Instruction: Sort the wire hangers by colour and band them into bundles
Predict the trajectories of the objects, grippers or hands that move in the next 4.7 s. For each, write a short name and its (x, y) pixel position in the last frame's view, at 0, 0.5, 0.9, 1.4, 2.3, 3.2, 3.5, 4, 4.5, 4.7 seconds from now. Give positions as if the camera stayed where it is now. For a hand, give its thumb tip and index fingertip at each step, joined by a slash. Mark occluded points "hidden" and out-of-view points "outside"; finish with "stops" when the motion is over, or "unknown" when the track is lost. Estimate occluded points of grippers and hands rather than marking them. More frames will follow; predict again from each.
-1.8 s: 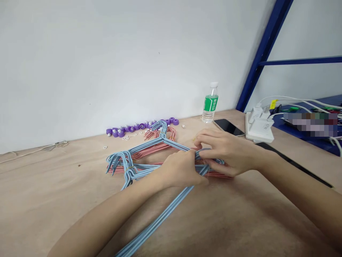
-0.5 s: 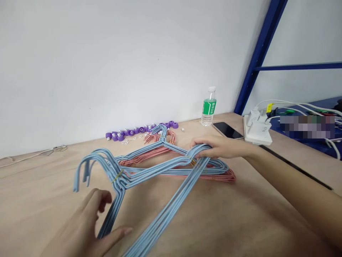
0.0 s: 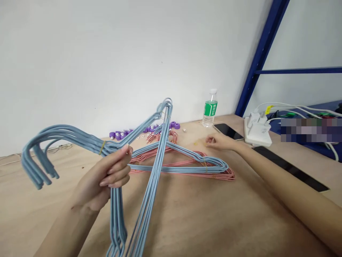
bundle of blue wire hangers: (128, 161) (128, 156) (134, 155) (109, 153) (125, 158) (148, 183) (133, 197) (135, 198) (134, 198) (131, 198)
yellow rubber band: hidden (206, 137) (191, 141) (188, 176) (175, 178) (194, 184) (183, 200) (193, 201) (201, 203) (213, 211)
yellow rubber band: (103, 147) (101, 137) (104, 139) (61, 151) (81, 157) (118, 174) (126, 178) (128, 177) (126, 177) (123, 177)
left hand: (129, 148)/(128, 158) (118, 138)/(120, 140) (118, 131)/(123, 139) (71, 132)/(82, 138) (94, 138)/(108, 145) (154, 183)/(154, 181) (199, 230)/(189, 184) (186, 210)/(185, 191) (188, 207)/(182, 188) (187, 205)/(182, 189)
right hand: (202, 144)/(207, 143) (204, 138)/(206, 134) (190, 135)/(188, 132) (173, 168)/(163, 149) (163, 162)/(153, 169) (210, 182)/(184, 185) (191, 196)/(179, 199) (189, 188)/(190, 198) (227, 201)/(222, 203) (221, 206)/(217, 185)

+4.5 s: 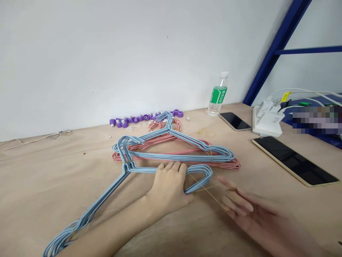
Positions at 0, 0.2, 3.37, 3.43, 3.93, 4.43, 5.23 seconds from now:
bundle of blue wire hangers: (136, 184) (134, 185) (153, 36) (151, 45) (168, 138) (169, 140) (154, 134)
bundle of blue wire hangers: (170, 139) (170, 139) (170, 139) (170, 139) (170, 139) (169, 144) (154, 138)
bundle of pink wire hangers: (172, 146) (172, 146) (172, 146) (172, 146) (172, 146) (171, 149) (160, 142)
yellow rubber band: (207, 191) (219, 199) (200, 132) (208, 135) hidden hidden hidden
right hand: (235, 191)/(230, 192) (228, 195)/(224, 174) (171, 99)/(160, 108) (174, 109)/(169, 115) (191, 138)/(200, 145) (192, 143)/(180, 137) (176, 132)/(171, 129)

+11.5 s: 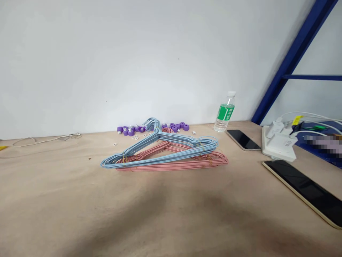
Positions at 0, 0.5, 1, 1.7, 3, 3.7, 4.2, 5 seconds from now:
bundle of blue wire hangers: (160, 144) (164, 146) (169, 147) (165, 137) (137, 152) (114, 143) (95, 124) (177, 194)
yellow rubber band: hidden hidden hidden (159, 112) (99, 134) (66, 120) (39, 108) (174, 175)

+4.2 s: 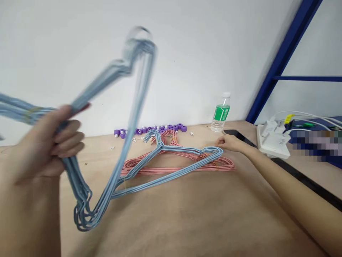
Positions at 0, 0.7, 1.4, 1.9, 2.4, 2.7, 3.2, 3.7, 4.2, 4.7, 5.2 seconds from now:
bundle of blue wire hangers: (91, 128) (178, 195) (183, 196) (184, 199) (197, 213) (201, 222) (211, 230) (211, 230) (209, 224) (192, 225) (186, 229)
bundle of blue wire hangers: (163, 158) (163, 158) (163, 158) (163, 158) (163, 158) (163, 158) (163, 158) (163, 158) (163, 160) (167, 146) (198, 95)
yellow rubber band: (31, 114) (175, 178) (179, 178) (179, 179) (179, 138) (162, 178) (210, 137) (213, 141) hidden hidden hidden
left hand: (67, 116)/(83, 112) (193, 192)/(184, 183) (197, 192)/(185, 181) (197, 194)/(192, 183) (212, 210)/(205, 192) (218, 220)/(203, 203) (233, 238)/(205, 224) (231, 237)/(202, 225) (235, 230)/(204, 222) (212, 213)/(192, 216) (177, 210)/(173, 203)
right hand: (217, 145)/(219, 149) (218, 147)/(217, 152) (215, 147)/(218, 148) (187, 174)/(185, 175) (178, 131)/(177, 140) (156, 176)/(156, 179) (209, 141)/(214, 142) (210, 140)/(211, 144) (193, 156)/(193, 158) (197, 141)/(203, 148) (224, 117)/(236, 127)

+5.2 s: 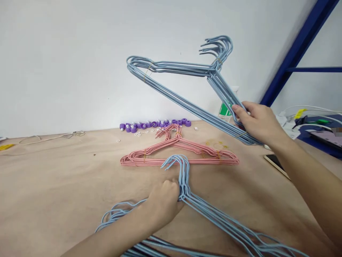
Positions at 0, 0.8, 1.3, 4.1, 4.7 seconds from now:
bundle of blue wire hangers: (187, 213) (186, 211) (183, 203) stops
bundle of blue wire hangers: (203, 86) (194, 89) (184, 107) (141, 155) (158, 174)
left hand: (179, 197)/(176, 191) (177, 189)/(171, 189) (175, 176)/(168, 171) (146, 140)/(135, 143) (167, 162)/(168, 159)
right hand: (230, 109)/(241, 119) (228, 112)/(240, 123) (217, 120)/(228, 128) (216, 144)/(220, 143) (208, 132)/(213, 131)

